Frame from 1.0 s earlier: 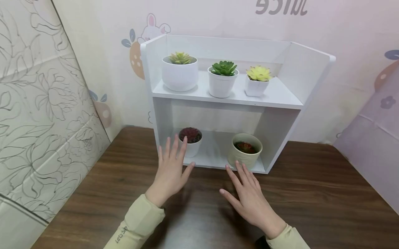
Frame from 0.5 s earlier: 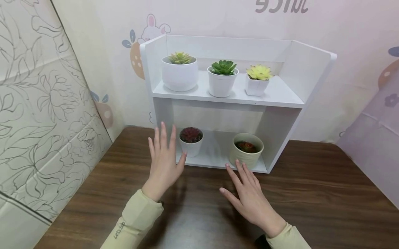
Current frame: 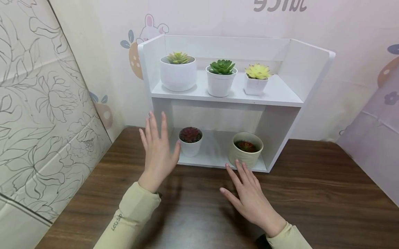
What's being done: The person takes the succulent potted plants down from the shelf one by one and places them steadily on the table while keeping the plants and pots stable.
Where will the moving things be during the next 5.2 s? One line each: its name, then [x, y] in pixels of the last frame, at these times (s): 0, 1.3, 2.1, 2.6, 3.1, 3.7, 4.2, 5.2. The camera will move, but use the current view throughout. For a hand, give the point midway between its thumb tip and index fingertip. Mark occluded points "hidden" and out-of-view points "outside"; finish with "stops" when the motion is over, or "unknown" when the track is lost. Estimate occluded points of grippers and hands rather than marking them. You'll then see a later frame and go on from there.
left hand: [177, 128] [159, 110] [161, 109] [162, 113] stops
right hand: [230, 178] [231, 179] [231, 178] [232, 176] [232, 173] [233, 167] [233, 163] [219, 153]

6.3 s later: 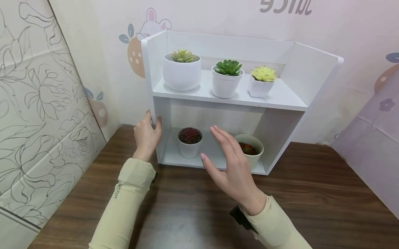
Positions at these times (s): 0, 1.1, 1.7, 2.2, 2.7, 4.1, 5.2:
right hand: [212, 143] [212, 132] [208, 125] [211, 118] [207, 114] [199, 100] [198, 95]

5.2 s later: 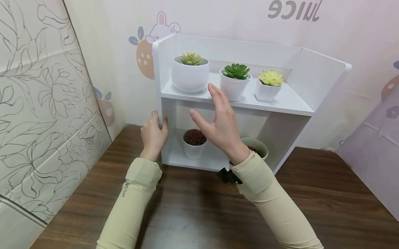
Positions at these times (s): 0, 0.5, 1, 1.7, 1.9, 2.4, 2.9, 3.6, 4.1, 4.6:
right hand: [206, 97] [204, 96] [203, 94] [200, 86] [201, 85] [201, 80] [200, 78] [200, 72] [200, 72] [197, 73]

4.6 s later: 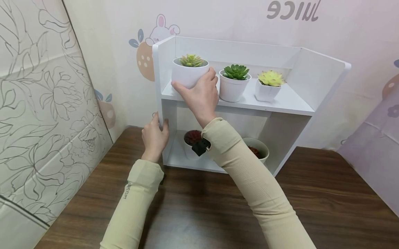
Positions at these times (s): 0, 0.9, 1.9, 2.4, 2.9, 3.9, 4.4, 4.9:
round white pot with pale green succulent: [190, 74] [188, 75] [185, 86] [191, 97] [196, 106] [198, 127] [198, 137] [196, 145]
right hand: [197, 74] [195, 77] [192, 89] [197, 100] [203, 111] [205, 132] [205, 140] [203, 149]

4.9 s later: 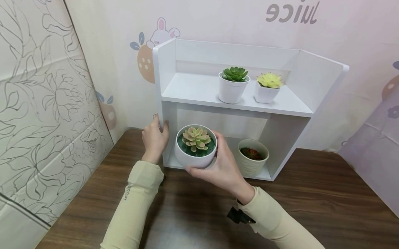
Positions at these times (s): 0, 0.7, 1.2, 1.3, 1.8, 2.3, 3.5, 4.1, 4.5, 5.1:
round white pot with pale green succulent: [196, 146] [194, 158] [192, 164] [191, 165] [190, 170] [189, 177] [188, 186] [188, 188] stops
right hand: [203, 150] [201, 161] [199, 167] [198, 168] [197, 173] [196, 180] [196, 188] [197, 190] [198, 191] [199, 194]

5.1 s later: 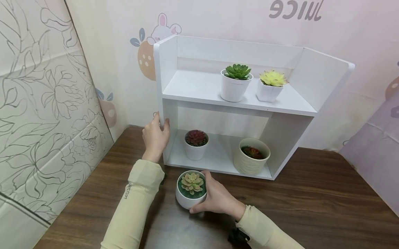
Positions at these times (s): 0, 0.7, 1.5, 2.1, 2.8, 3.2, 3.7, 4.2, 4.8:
right hand: [200, 193] [200, 188] [204, 180] [206, 169] [211, 159] [214, 152] [219, 145] [228, 135] [239, 125]

